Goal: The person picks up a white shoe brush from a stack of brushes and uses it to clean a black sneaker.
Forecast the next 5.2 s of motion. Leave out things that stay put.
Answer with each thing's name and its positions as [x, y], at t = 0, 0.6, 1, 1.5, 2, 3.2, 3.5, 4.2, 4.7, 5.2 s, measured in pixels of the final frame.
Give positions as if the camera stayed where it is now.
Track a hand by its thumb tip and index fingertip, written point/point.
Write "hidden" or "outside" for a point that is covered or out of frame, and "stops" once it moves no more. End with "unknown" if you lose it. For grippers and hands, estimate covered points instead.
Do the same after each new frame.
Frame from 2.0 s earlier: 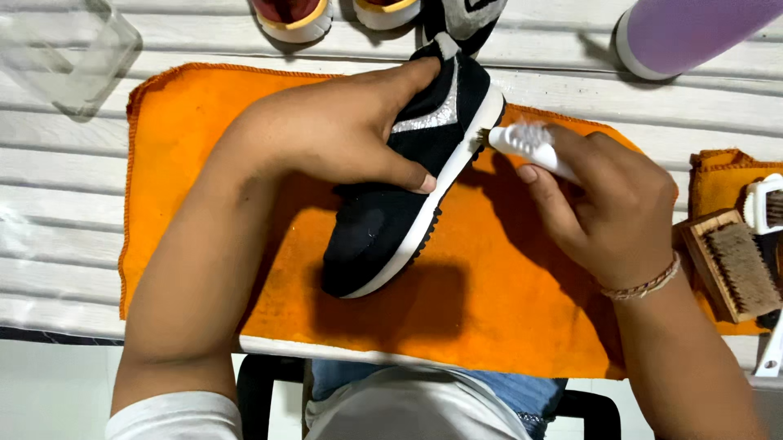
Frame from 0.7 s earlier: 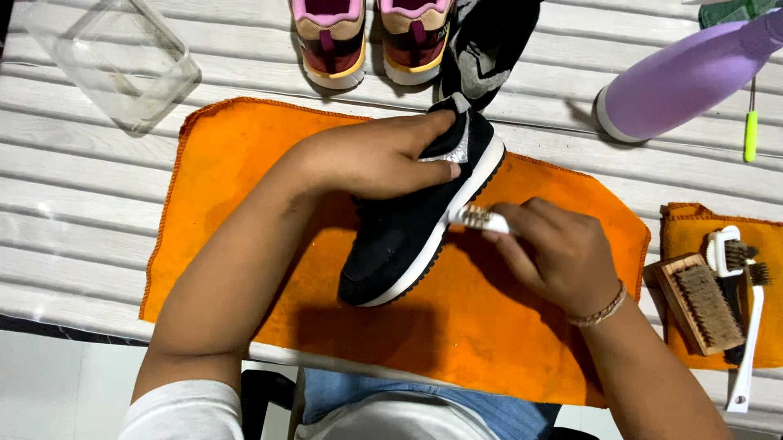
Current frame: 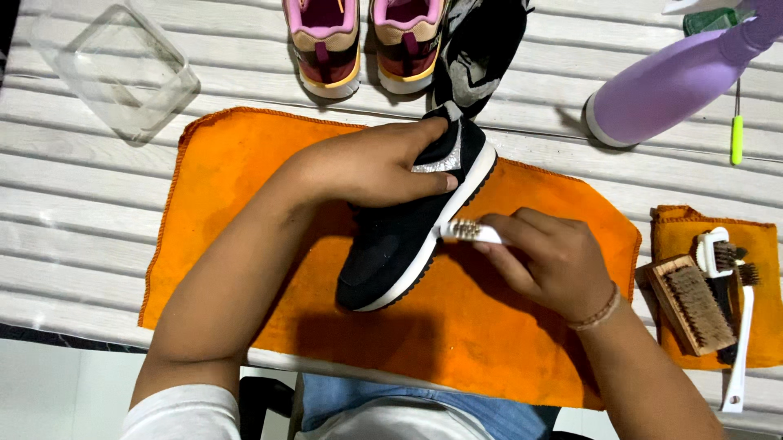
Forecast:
white double-sided shoe brush: [502, 236] [537, 196] [524, 207] [561, 179] [536, 196] [551, 204] [553, 210] [552, 212] [576, 204] [583, 201]
left hand: [449, 182]/[446, 139] [444, 181]/[445, 141] [448, 186]/[441, 152] [446, 188]/[441, 147] [454, 219]/[443, 130] [441, 211]/[468, 114] [425, 193]/[446, 153] [421, 186]/[445, 152] [423, 184]/[449, 150] [422, 183]/[452, 150]
right hand: [489, 230]/[488, 215] [526, 201]/[533, 195] [500, 208]/[503, 190] [546, 186]/[549, 168] [511, 193]/[516, 172] [538, 202]/[532, 184] [537, 210]/[533, 188] [536, 213]/[533, 202] [567, 209]/[556, 189] [574, 214]/[560, 181]

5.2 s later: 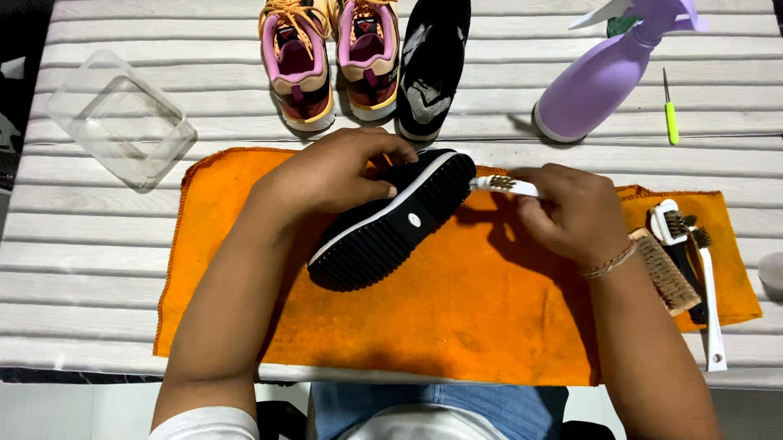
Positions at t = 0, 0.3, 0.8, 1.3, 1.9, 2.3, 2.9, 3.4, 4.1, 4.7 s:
white double-sided shoe brush: [533, 191] [510, 204] [525, 208] [510, 215] [521, 200] [527, 199] [519, 220] [524, 219] [509, 223] [518, 229]
right hand: [528, 203]/[512, 177] [501, 206]/[486, 184] [516, 211]/[498, 197] [499, 216]/[488, 203] [500, 205]/[491, 182] [498, 205]/[504, 189] [493, 225]/[494, 215] [498, 229]/[534, 233] [478, 225]/[495, 226] [493, 233]/[516, 238]

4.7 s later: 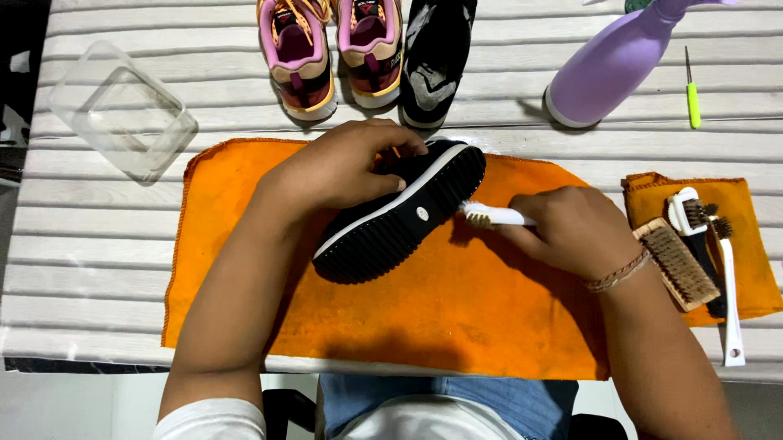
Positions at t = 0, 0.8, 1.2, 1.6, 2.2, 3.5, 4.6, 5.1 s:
white double-sided shoe brush: [526, 219] [507, 219] [510, 217] [507, 216] [471, 241] [465, 259] [476, 256] [485, 250]
right hand: [500, 223]/[525, 228] [483, 218]/[495, 221] [494, 220]/[486, 211] [483, 218]/[475, 212] [451, 244]/[442, 229] [445, 263]/[429, 266] [458, 272]/[437, 255] [464, 272]/[442, 249]

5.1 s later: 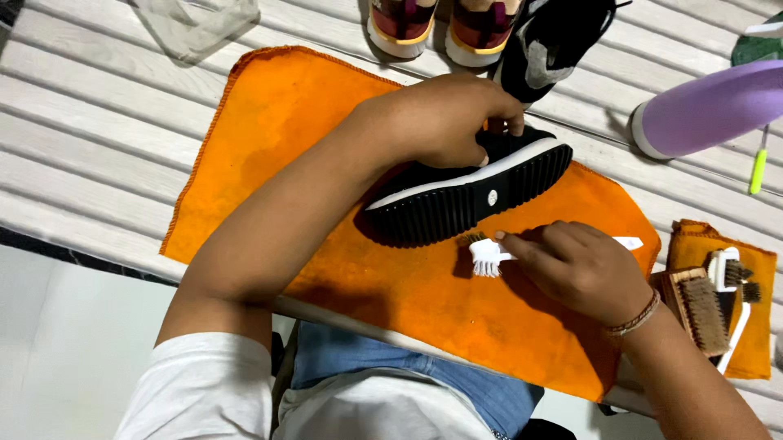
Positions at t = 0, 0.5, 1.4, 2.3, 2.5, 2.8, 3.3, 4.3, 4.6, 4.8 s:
white double-sided shoe brush: [544, 249] [535, 254] [519, 233] [528, 228] [530, 247] [534, 236] [548, 223] [503, 249] [499, 217] [490, 242]
right hand: [510, 265]/[501, 235] [516, 256]/[492, 236] [496, 233]/[481, 216] [512, 226]/[490, 204] [495, 258]/[486, 231] [513, 235]/[498, 205] [532, 231]/[529, 195] [488, 254]/[461, 239] [494, 209]/[466, 200] [481, 240]/[456, 226]

